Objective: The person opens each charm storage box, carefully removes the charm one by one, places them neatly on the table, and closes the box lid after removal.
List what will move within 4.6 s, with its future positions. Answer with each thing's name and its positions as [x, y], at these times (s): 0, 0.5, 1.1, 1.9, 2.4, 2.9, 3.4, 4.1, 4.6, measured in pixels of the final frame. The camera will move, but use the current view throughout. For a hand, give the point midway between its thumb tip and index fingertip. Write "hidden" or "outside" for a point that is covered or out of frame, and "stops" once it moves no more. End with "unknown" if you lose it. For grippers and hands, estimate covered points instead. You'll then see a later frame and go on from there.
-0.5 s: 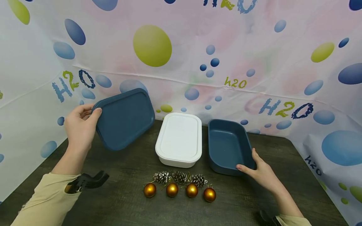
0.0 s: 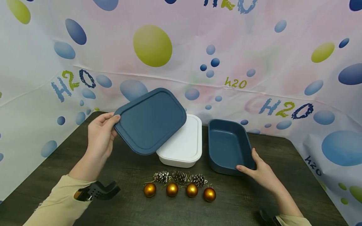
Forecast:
dark blue plastic lid: [151, 121] [176, 131] [195, 135] [226, 137] [232, 141] [229, 141] [228, 144] [227, 145] hidden
left hand: [118, 115] [145, 126] [168, 131] [200, 138] [206, 148] [205, 146] [206, 151] [206, 152] unknown
right hand: [246, 157] [245, 156] [234, 151] [251, 142] [256, 139] [252, 140] [251, 144] [248, 146] unknown

